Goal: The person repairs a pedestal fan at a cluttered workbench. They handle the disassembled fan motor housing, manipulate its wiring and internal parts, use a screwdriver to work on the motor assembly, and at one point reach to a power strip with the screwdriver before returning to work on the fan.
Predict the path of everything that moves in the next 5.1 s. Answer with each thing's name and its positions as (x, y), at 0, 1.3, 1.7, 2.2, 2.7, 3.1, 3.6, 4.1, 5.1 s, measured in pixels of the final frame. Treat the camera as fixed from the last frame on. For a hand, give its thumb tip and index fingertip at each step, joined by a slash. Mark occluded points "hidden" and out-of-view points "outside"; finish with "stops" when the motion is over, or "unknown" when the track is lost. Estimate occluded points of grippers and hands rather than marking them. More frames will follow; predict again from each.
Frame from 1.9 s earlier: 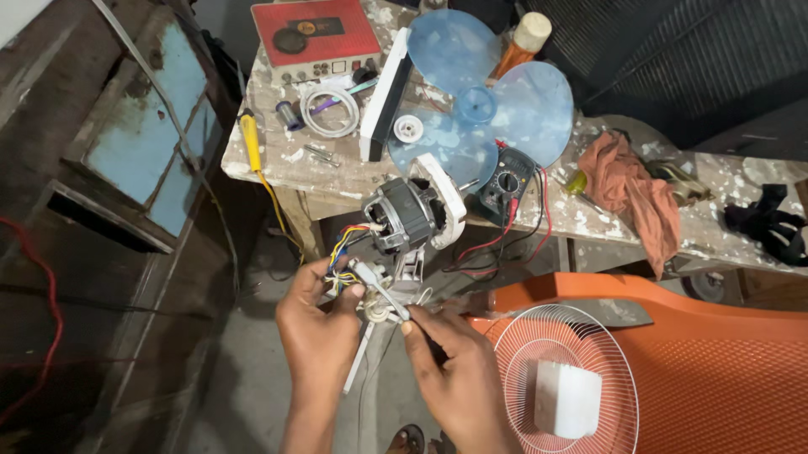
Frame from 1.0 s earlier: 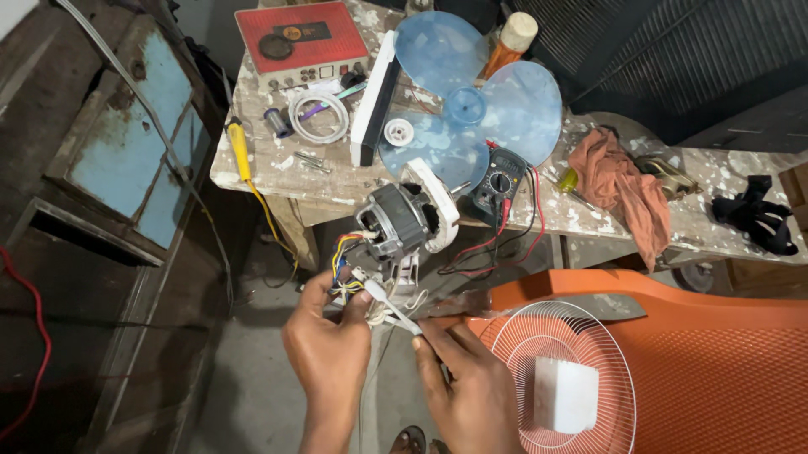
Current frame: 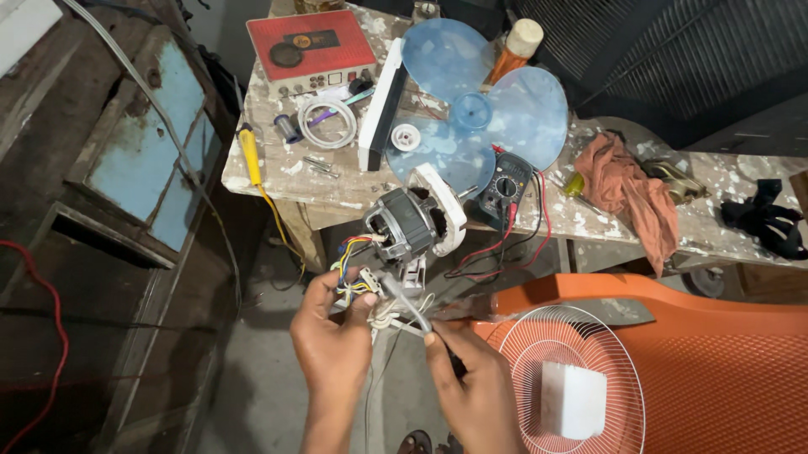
grey toothbrush with black grip: (418, 317) (419, 305) (427, 303) (431, 312) (431, 318) (434, 302) (439, 318) (458, 305) (422, 295)
white fan gearbox and switch assembly with wires: (366, 285) (371, 286) (374, 289) (371, 289) (393, 287) (395, 277) stops
left hand: (373, 295)/(357, 271) (372, 296)/(354, 274) (376, 304)/(358, 279) (372, 302)/(356, 279) (371, 284)/(354, 262) (373, 276)/(358, 263) (374, 275)/(363, 268) (373, 269)/(366, 267) (383, 271)/(373, 282)
right hand: (430, 342)/(431, 319) (431, 321)/(432, 307) (443, 325)/(444, 308) (442, 330)/(440, 315) (444, 336)/(447, 313) (449, 325)/(452, 300) (452, 337)/(452, 310) (470, 328)/(474, 307) (428, 323)/(433, 321)

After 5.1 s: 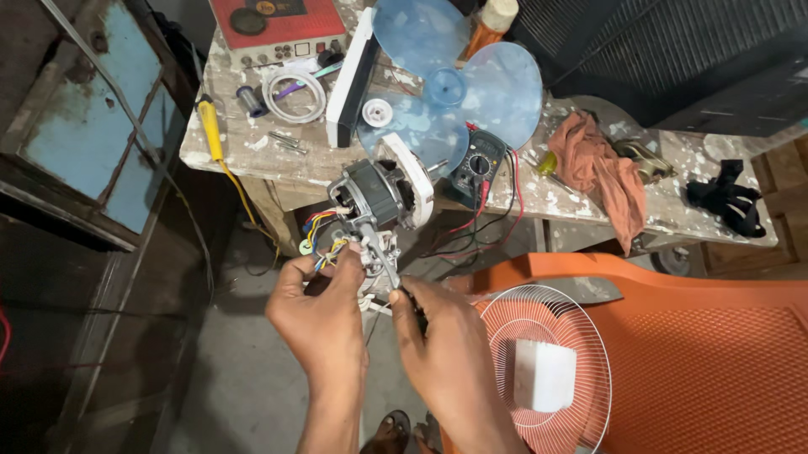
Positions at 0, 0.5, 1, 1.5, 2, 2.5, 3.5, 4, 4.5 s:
grey toothbrush with black grip: (390, 271) (391, 292) (393, 312) (392, 288) (382, 288) (383, 294) (405, 306) (420, 296) (444, 322)
white fan gearbox and switch assembly with wires: (364, 251) (361, 253) (363, 253) (356, 251) (353, 256) (358, 256) (356, 263) (338, 272) (339, 272)
left hand: (350, 247)/(339, 259) (341, 251)/(333, 264) (343, 255)/(334, 275) (349, 273)/(281, 235) (335, 255)/(324, 246) (342, 266)/(335, 263) (342, 272)/(334, 269) (334, 271)/(314, 257) (409, 250)/(394, 231)
right hand: (395, 299)/(401, 297) (400, 325)/(404, 308) (399, 334)/(404, 316) (398, 308)/(402, 293) (390, 319)/(395, 307) (393, 325)/(396, 315) (415, 332)/(421, 313) (433, 325)/(429, 313) (476, 333)/(434, 348)

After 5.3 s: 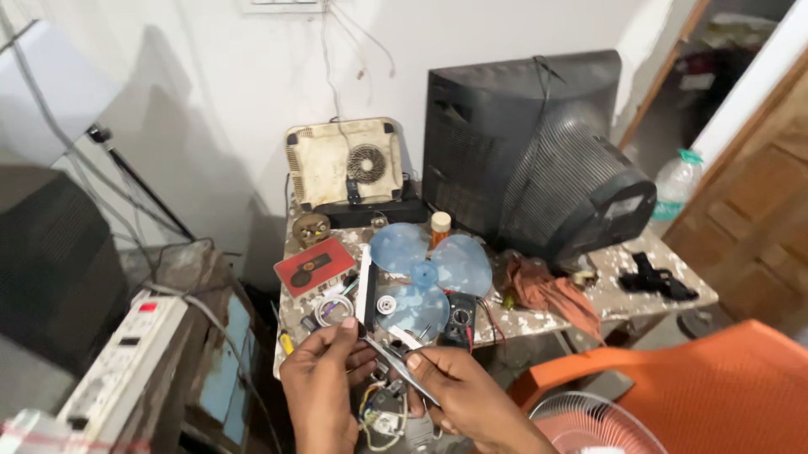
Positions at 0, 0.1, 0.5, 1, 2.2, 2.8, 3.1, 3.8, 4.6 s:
grey toothbrush with black grip: (401, 371) (389, 357) (419, 334) (513, 302) (499, 307) stops
left hand: (349, 322)/(358, 332) (349, 310)/(355, 323) (393, 287)/(393, 306) (468, 306)/(460, 310) (362, 346)/(351, 345) (365, 358)/(355, 352) (346, 367)/(334, 366) (386, 263)/(381, 256) (381, 249)/(380, 249)
right hand: (411, 358)/(405, 388) (402, 352)/(389, 371) (433, 346)/(436, 338) (518, 311)/(524, 308) (401, 311)/(400, 307) (387, 344)/(378, 337) (388, 344)/(383, 338) (398, 252)/(394, 250) (412, 236)/(395, 235)

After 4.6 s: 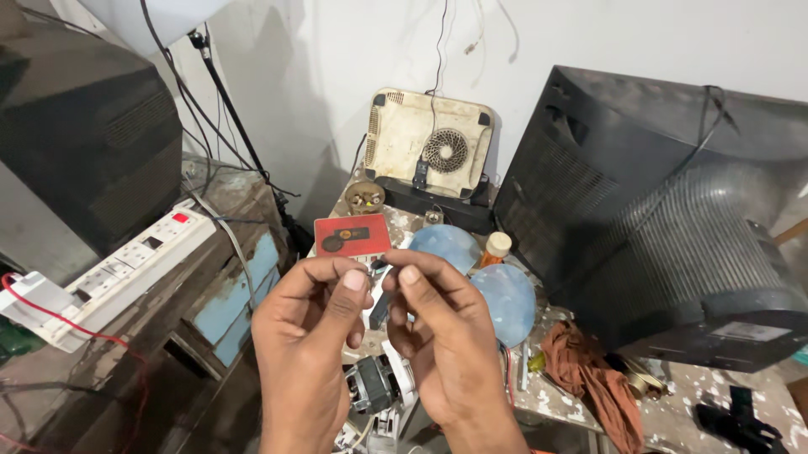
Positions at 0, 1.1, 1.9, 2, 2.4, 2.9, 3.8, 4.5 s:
white fan gearbox and switch assembly with wires: hidden (345, 423) (345, 423) (345, 423) (350, 427) (371, 420) (341, 437) (374, 426)
left hand: (358, 276)/(360, 274) (132, 397)/(186, 375) outside (289, 453)/(292, 453) (319, 395)/(326, 382) (343, 413)/(354, 412) (328, 440)/(339, 414) (343, 402)/(345, 379)
right hand: (410, 273)/(395, 261) outside/(269, 448) outside outside (364, 440)/(368, 431) (377, 430)/(372, 433) outside/(357, 449) (406, 441)/(415, 433)

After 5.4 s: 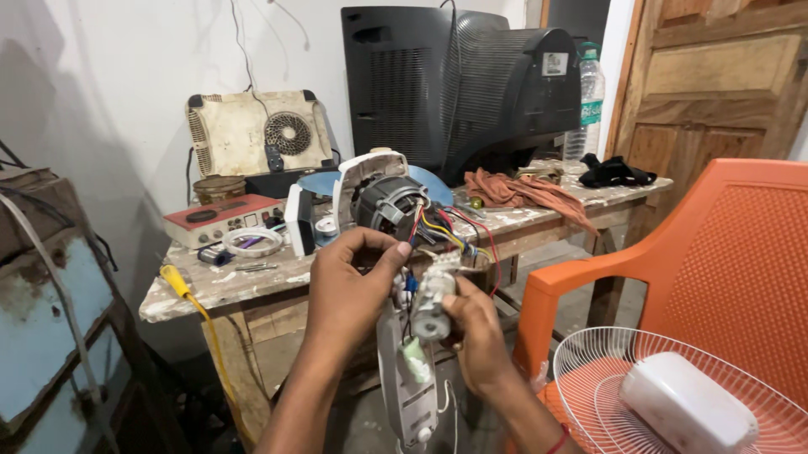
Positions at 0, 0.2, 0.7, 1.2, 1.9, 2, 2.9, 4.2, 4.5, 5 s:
white fan gearbox and switch assembly with wires: (433, 303) (457, 299) (452, 288) (460, 279) (417, 275) (414, 277) (425, 275) (346, 298) (342, 301) (324, 294)
pedestal fan motor with white housing plate: (383, 202) (373, 202) (366, 204) stops
left hand: (404, 248)/(399, 254) (394, 244)/(391, 245) (407, 271)/(390, 270) (426, 274)/(404, 249) (395, 278)/(389, 262) (392, 282)/(386, 263) (391, 283)/(355, 254) (369, 298)/(325, 244) (360, 302)/(317, 254) (344, 300)/(301, 252)
right hand: (451, 300)/(427, 285) (475, 282)/(449, 286) (474, 270)/(452, 270) (482, 261)/(442, 268) (445, 281)/(437, 269) (437, 287)/(433, 268) (419, 306)/(441, 267) (397, 289)/(392, 279) (414, 268)/(408, 251) (395, 264)/(402, 271)

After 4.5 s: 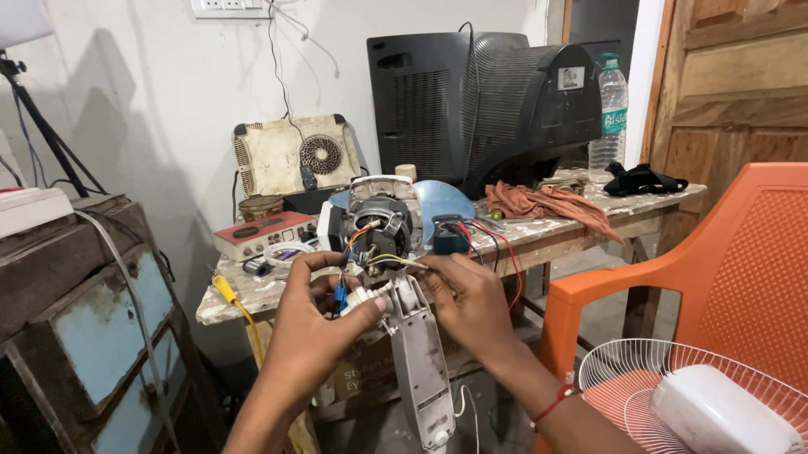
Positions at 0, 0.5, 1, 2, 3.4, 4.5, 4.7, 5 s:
white fan gearbox and switch assembly with wires: (364, 305) (348, 299) (315, 286) (405, 291) (414, 261) (428, 272) (422, 282) (406, 292)
left hand: (380, 306)/(343, 264) (365, 304)/(329, 262) (337, 277)/(313, 262) (386, 290)/(374, 313) (369, 256)/(361, 249) (375, 254)/(370, 252) (370, 250)/(366, 250) (366, 255)/(361, 247)
right hand: (429, 276)/(424, 261) (410, 272)/(417, 279) (383, 322)/(399, 340) (428, 277)/(435, 288) (401, 278)/(429, 253) (439, 281)/(437, 293) (428, 295)/(432, 305) (408, 310)/(423, 317)

